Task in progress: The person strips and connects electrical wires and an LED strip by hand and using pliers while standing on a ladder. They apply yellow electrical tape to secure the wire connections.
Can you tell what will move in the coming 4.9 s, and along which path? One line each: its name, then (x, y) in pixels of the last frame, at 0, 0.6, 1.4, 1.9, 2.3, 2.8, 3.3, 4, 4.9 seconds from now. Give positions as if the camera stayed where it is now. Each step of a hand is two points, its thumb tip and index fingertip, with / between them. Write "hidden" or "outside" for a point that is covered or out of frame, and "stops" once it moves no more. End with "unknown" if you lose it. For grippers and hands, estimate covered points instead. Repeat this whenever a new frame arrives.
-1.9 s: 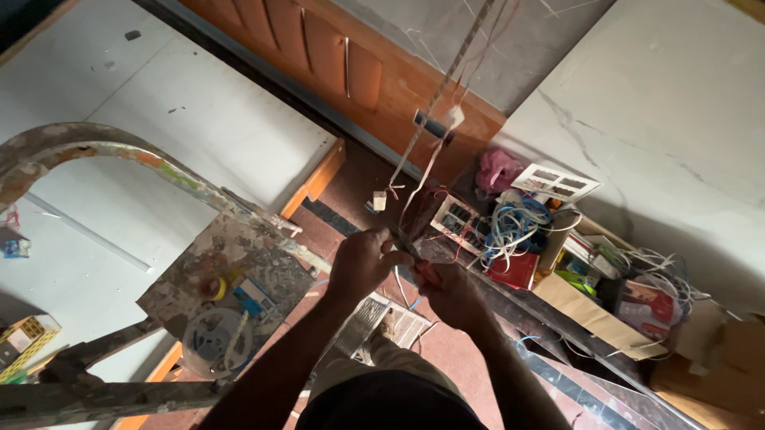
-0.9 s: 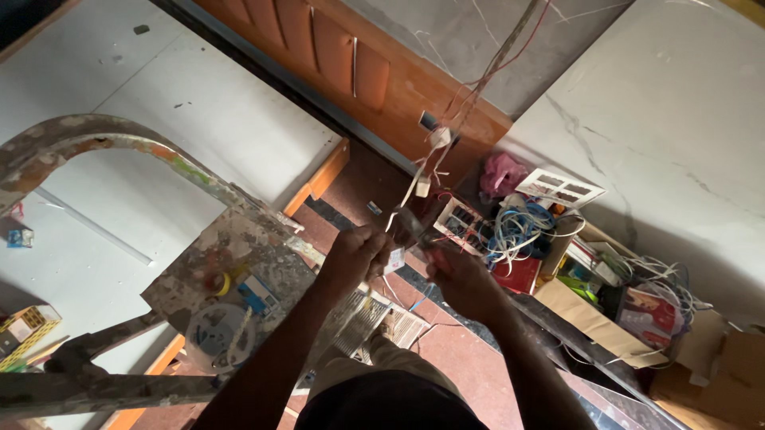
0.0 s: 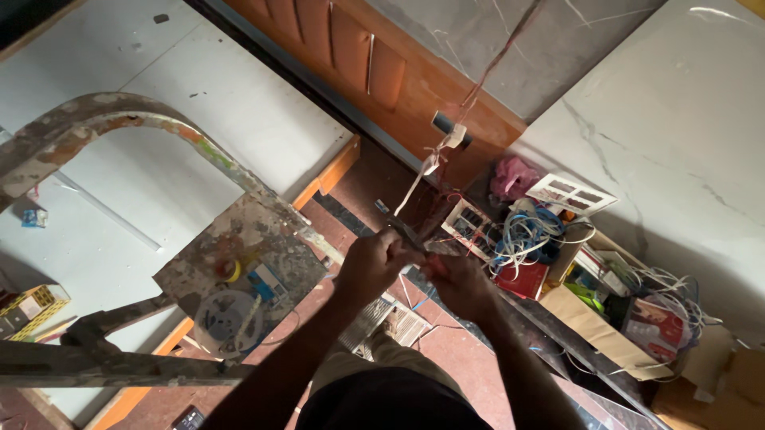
red-handled pliers: (417, 248) (404, 302) (334, 280) (297, 268) stops
red and black wires: (484, 78) (484, 78) (484, 78) (503, 38) (529, 41) (561, 67) (584, 108) (474, 161) (441, 194)
LED strip with white connector: (483, 79) (483, 79) (483, 79) (508, 41) (518, 42) (585, 54) (633, 94) (384, 194) (384, 194)
small white LED driver: (384, 263) (349, 259) (338, 242) (397, 235) hidden hidden hidden hidden (392, 249)
white cable: (398, 211) (379, 247) (379, 247) (379, 247) (379, 247) hidden hidden hidden hidden
left hand: (420, 261)/(390, 257) (329, 250)/(333, 261) (331, 255)/(340, 250) (391, 244)/(397, 241) (408, 212)/(410, 214) (431, 236)/(428, 233) (417, 267)/(416, 275) (408, 276)/(410, 274) (399, 277)/(399, 274)
right hand: (427, 268)/(427, 263) (398, 296)/(393, 297) (324, 300)/(315, 282) (458, 145)/(466, 138) (460, 153)/(461, 163) (437, 257)/(435, 248) (439, 266)/(437, 261) (421, 282)/(420, 279) (418, 280)/(411, 292)

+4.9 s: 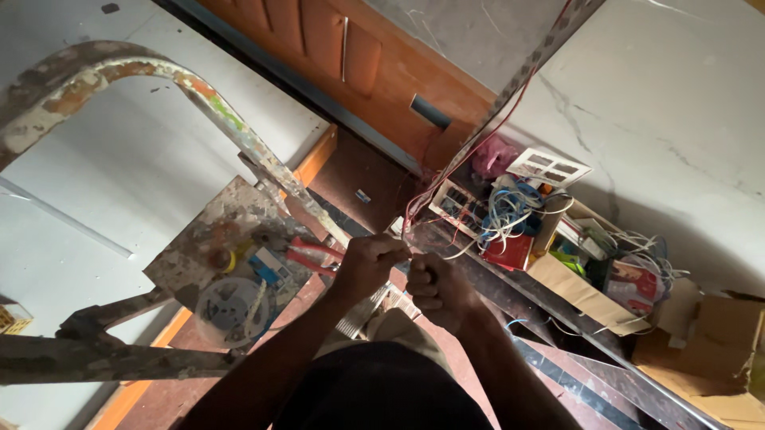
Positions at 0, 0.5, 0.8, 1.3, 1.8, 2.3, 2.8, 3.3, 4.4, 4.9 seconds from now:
red and black wires: (484, 134) (472, 139) (473, 131) (504, 138) (517, 126) (492, 127) (488, 126) (499, 129) (465, 120) (468, 127)
small white LED driver: (398, 227) (394, 230) (397, 231) (404, 230) (407, 227) (406, 248) hidden hidden hidden hidden
right hand: (425, 256)/(418, 269) (414, 264)/(416, 259) (435, 253)/(418, 276) (416, 252)/(422, 264) (428, 244)/(417, 267) (417, 251)/(419, 243) (424, 250)/(419, 258) (419, 257)/(412, 251) (415, 229)/(408, 241) (403, 236)/(397, 240)

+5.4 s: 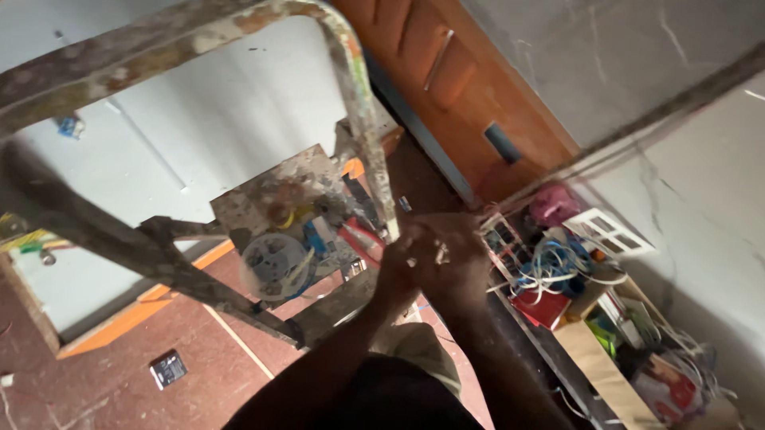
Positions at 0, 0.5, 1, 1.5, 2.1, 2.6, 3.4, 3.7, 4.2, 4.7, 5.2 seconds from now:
yellow electrical tape roll: (281, 215) (369, 229) (481, 246) (526, 264) (594, 300) (551, 297) (545, 314) (573, 293) (553, 304) (527, 303) (552, 275)
red and black wires: (598, 158) (566, 204) (598, 163) (645, 180) (680, 187) (643, 182) (628, 185) (641, 190) (634, 186) (608, 168) (627, 184)
left hand: (437, 251)/(432, 241) (465, 252)/(470, 253) (446, 246)/(448, 246) (491, 270)/(494, 268) (551, 295)/(552, 295) (535, 294)/(541, 279) (531, 293)/(534, 285) (531, 308)/(533, 302) (532, 292)/(534, 282) (531, 278)/(527, 276) (527, 288)/(530, 279)
right hand: (425, 237)/(419, 229) (272, 225)/(268, 213) (455, 265)/(464, 248) (506, 269)/(516, 269) (571, 298)/(583, 292) (553, 313)/(544, 298) (547, 332)/(535, 325) (593, 312)/(571, 279) (552, 330)/(573, 303) (531, 315)/(547, 299) (540, 322)/(573, 294)

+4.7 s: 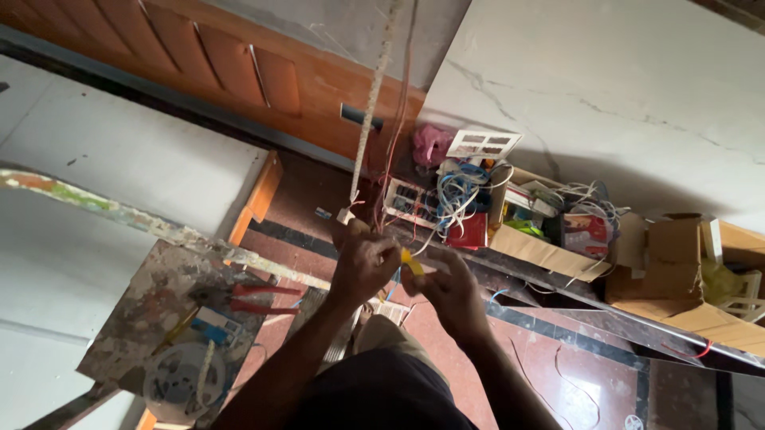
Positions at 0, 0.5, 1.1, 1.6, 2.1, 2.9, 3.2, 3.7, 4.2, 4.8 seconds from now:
yellow electrical tape roll: (411, 270) (411, 236) (405, 263) (410, 230) (402, 254) (383, 248) (375, 252) hidden hidden hidden
red and black wires: (399, 117) (421, 122) (408, 120) (422, 120) (393, 117) (387, 105) (395, 108) (379, 130) (380, 185) (356, 174)
small white LED driver: hidden hidden hidden hidden hidden hidden hidden hidden (352, 252) (310, 253)
left hand: (401, 248)/(399, 247) (402, 258)/(402, 248) (396, 243)/(396, 237) (392, 246)/(391, 240) (385, 239)/(384, 237) (376, 237)/(371, 231) (372, 244)/(370, 244) (377, 231)/(366, 229) (333, 215)/(338, 222) (305, 264)/(309, 270)
right hand: (420, 278)/(429, 254) (429, 280)/(436, 241) (415, 276)/(434, 271) (418, 268)/(425, 237) (416, 253)/(423, 243) (389, 252)/(392, 236) (370, 258)/(372, 243) (389, 272)/(388, 276) (368, 229)/(362, 224) (322, 257)/(315, 238)

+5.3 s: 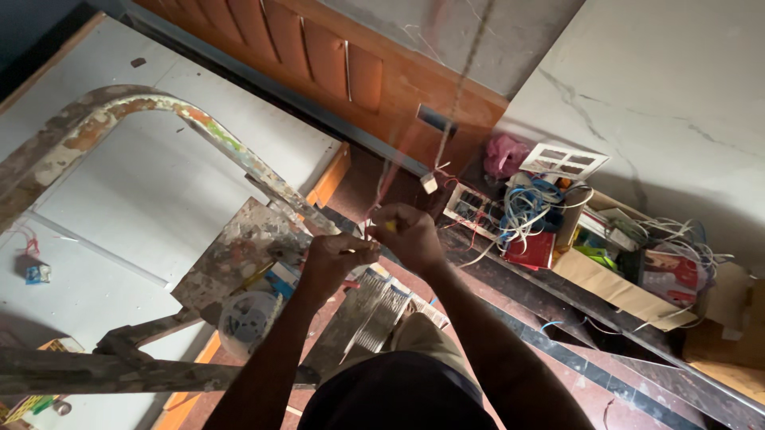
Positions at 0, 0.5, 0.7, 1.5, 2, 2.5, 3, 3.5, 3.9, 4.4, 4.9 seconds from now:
red and black wires: (396, 155) (423, 139) (446, 134) (444, 154) (458, 129) (452, 133) (430, 127) (434, 123) (463, 128) (480, 133) (486, 134)
small white LED driver: (366, 229) (363, 256) (376, 240) (404, 219) (401, 218) (408, 233) (384, 224) (392, 217) (419, 234) (423, 229) (424, 230)
left hand: (374, 254)/(375, 248) (363, 238)/(364, 238) (363, 235)/(350, 236) (404, 235)/(396, 234) (418, 235)/(409, 226) (407, 257)/(405, 253) (396, 255)/(399, 245) (384, 239)/(387, 230) (408, 238)/(415, 219) (414, 241)/(419, 228) (414, 246)/(421, 237)
right hand: (373, 231)/(375, 221) (403, 236)/(398, 226) (417, 236)/(411, 226) (411, 242)/(410, 237) (405, 243)/(408, 247) (413, 253)/(409, 247) (390, 211)/(393, 217) (401, 228)/(399, 231) (418, 249)/(415, 247) (429, 242)/(432, 241) (431, 250)/(431, 245)

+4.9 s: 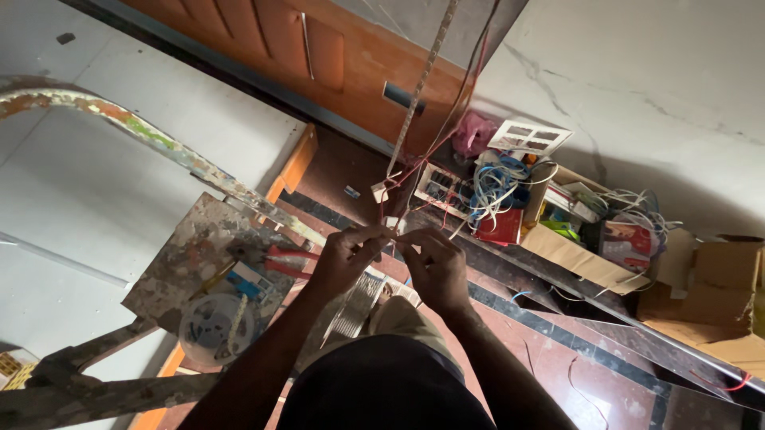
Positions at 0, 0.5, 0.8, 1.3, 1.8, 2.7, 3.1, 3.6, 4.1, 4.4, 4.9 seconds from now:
yellow electrical tape roll: hidden hidden hidden (449, 287) hidden hidden (447, 281) (434, 295) (432, 293) (431, 292) hidden
red and black wires: (453, 123) (471, 126) (472, 123) (486, 126) (486, 125) (479, 126) (474, 124) (480, 122) (479, 121) (483, 120) (465, 118)
left hand: (384, 241)/(392, 231) (396, 247)/(403, 234) (408, 253)/(414, 243) (418, 254)/(421, 244) (414, 254)/(418, 245) (413, 253)/(416, 250) (407, 248)/(411, 242) (408, 253)/(411, 246) (408, 250)/(413, 248) (410, 254)/(417, 247) (403, 250)/(408, 246)
right hand: (402, 245)/(401, 239) (408, 247)/(410, 245) (417, 248)/(422, 253) (431, 259)/(430, 260) (429, 251)/(426, 248) (426, 257)/(426, 258) (422, 260)/(434, 238) (423, 251)/(422, 269) (421, 253)/(423, 250) (435, 248)/(429, 267) (413, 253)/(416, 250)

